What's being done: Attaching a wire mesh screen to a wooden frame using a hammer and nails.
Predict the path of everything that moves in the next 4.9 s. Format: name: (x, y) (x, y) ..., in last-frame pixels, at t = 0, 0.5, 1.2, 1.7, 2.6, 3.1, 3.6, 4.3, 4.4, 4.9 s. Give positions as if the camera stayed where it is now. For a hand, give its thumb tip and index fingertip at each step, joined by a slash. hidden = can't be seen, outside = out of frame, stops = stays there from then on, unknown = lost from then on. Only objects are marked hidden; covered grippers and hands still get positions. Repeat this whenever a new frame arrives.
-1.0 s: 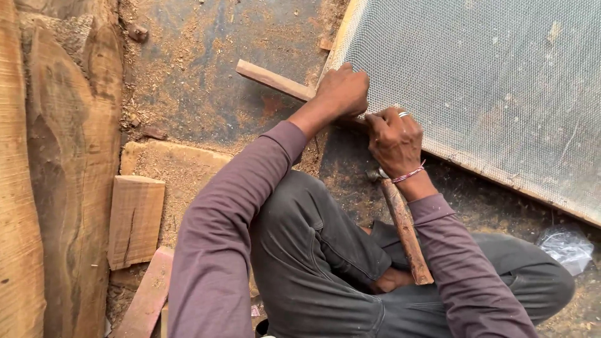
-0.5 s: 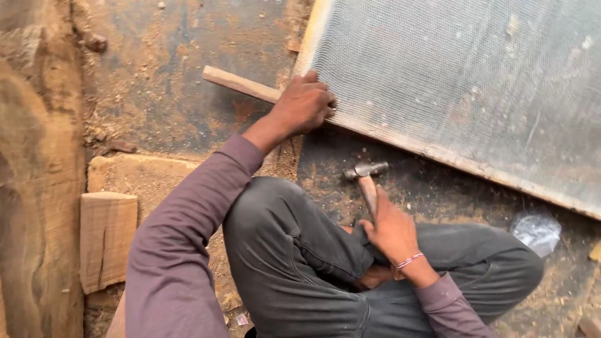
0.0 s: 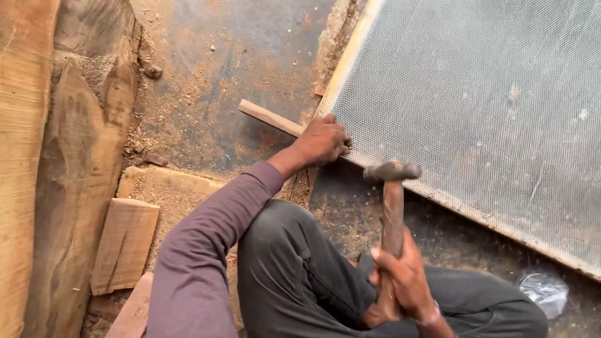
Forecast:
wooden-handled hammer: (393, 216) (381, 186) (384, 187) (381, 176) (409, 169) (376, 181) (377, 172) (398, 173) (388, 173) (405, 180)
left hand: (350, 153)/(347, 149) (343, 149)/(345, 146) (340, 151)/(343, 145) (286, 106)/(267, 87) (292, 103)/(275, 94) (292, 104)/(276, 97) (287, 101)/(273, 95) (294, 103)/(280, 97) stops
right hand: (375, 252)/(380, 220) (367, 216)/(374, 188) (369, 217)/(376, 195) (368, 208)/(376, 184) (385, 204)/(396, 178) (376, 204)/(375, 187) (377, 200)/(378, 178) (384, 203)/(384, 177) (387, 202)/(380, 179) (382, 213)/(396, 189)

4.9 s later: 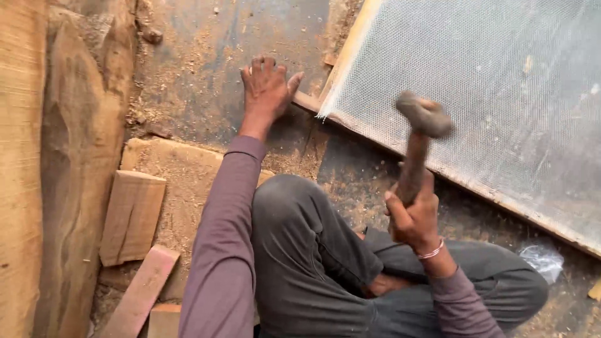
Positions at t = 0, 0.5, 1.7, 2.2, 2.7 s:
wooden-handled hammer: (415, 158) (365, 166) (363, 226) stops
left hand: (298, 78)/(281, 72) (297, 75)/(279, 68) (319, 98)/(310, 96) (326, 102)/(309, 101) (334, 95)/(311, 89)
right hand: (390, 191)/(405, 167) (363, 194)/(377, 165) unknown

